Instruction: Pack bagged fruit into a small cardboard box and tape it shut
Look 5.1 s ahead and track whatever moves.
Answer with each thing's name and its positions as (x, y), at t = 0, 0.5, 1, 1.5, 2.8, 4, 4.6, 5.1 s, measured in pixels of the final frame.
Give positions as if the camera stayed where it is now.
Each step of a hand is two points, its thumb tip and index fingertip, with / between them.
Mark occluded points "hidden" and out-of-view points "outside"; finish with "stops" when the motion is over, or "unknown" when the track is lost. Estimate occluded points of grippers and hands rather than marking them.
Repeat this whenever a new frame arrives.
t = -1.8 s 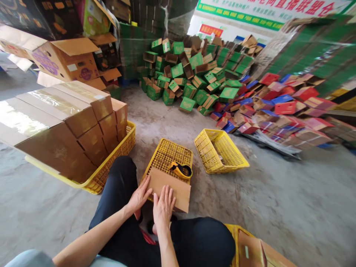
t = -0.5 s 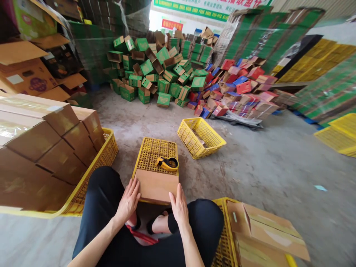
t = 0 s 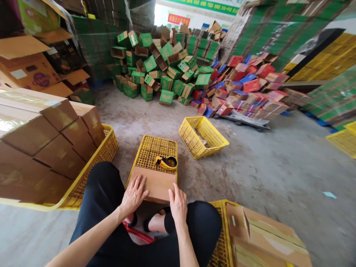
left hand: (148, 190)/(146, 177) (151, 188)/(146, 174) (165, 196)/(157, 179) (169, 195)/(171, 182) (146, 189)/(145, 177) (160, 208)/(156, 188) (149, 189)/(151, 183) (148, 186)/(150, 184)

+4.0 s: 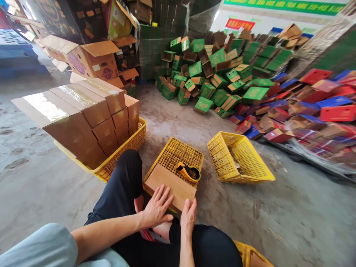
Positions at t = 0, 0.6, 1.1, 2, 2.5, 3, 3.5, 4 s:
left hand: (172, 217)/(173, 194) (168, 193)/(170, 187) (168, 189)/(169, 188) (168, 201)/(177, 188) (166, 207)/(179, 191) (163, 207)/(177, 195) (160, 208)/(177, 191) unknown
right hand: (188, 200)/(193, 197) (187, 201)/(193, 197) (187, 201)/(193, 197) (173, 189)/(171, 186) (172, 190)/(169, 188) (173, 192)/(171, 193) (172, 192)/(170, 190) (172, 194)/(169, 197)

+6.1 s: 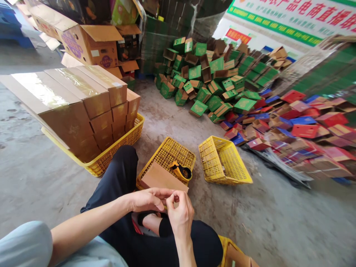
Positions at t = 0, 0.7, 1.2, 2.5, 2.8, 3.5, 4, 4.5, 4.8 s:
left hand: (163, 212)/(180, 196) (160, 210)/(178, 190) (160, 216)/(176, 187) (158, 185)/(164, 179) (158, 180)/(158, 178) (162, 196)/(165, 174) (158, 199)/(168, 174) (160, 201)/(168, 172) (161, 198)/(164, 170)

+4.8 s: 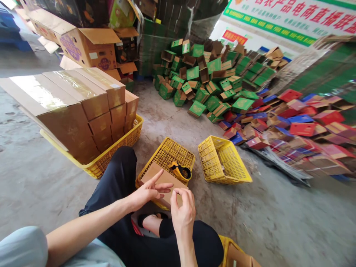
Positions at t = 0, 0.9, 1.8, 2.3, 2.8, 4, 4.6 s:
left hand: (160, 198)/(163, 169) (158, 205)/(166, 172) (158, 204)/(164, 171) (157, 202)/(169, 178) (157, 204)/(175, 188) (148, 190)/(160, 172) (151, 195)/(162, 182)
right hand: (175, 191)/(174, 191) (172, 190)/(170, 194) (174, 191)/(172, 191) (172, 190)/(171, 190) (170, 193)/(166, 194) (174, 192)/(172, 193) (167, 199)/(165, 199)

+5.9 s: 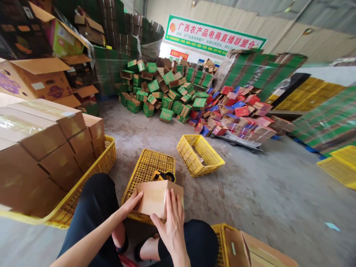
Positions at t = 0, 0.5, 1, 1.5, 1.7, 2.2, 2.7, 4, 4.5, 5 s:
small brown cardboard box: (159, 201) (149, 187) (146, 185) (147, 183) (147, 184) (147, 186) stops
left hand: (142, 190)/(144, 185) (144, 191)/(145, 176) (142, 189)/(146, 177) (154, 189)/(155, 179) (154, 188)/(156, 177) (158, 206)/(158, 180) (158, 206)/(156, 181) (159, 197)/(156, 176) unknown
right hand: (155, 211)/(170, 190) (138, 205)/(144, 183) (158, 192)/(158, 182) (158, 189)/(158, 180) (161, 187)/(159, 179) (164, 187)/(160, 181) (163, 198)/(158, 192) (161, 176)/(161, 171) (160, 189)/(164, 177) (161, 188)/(164, 176)

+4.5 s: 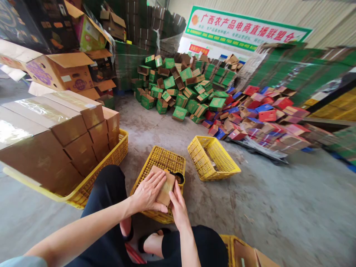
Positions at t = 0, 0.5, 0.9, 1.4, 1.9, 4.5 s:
right hand: (171, 191)/(175, 179) (172, 190)/(175, 178) (171, 180)/(173, 173) (172, 180)/(174, 175) (172, 181)/(173, 175) (170, 186)/(173, 179)

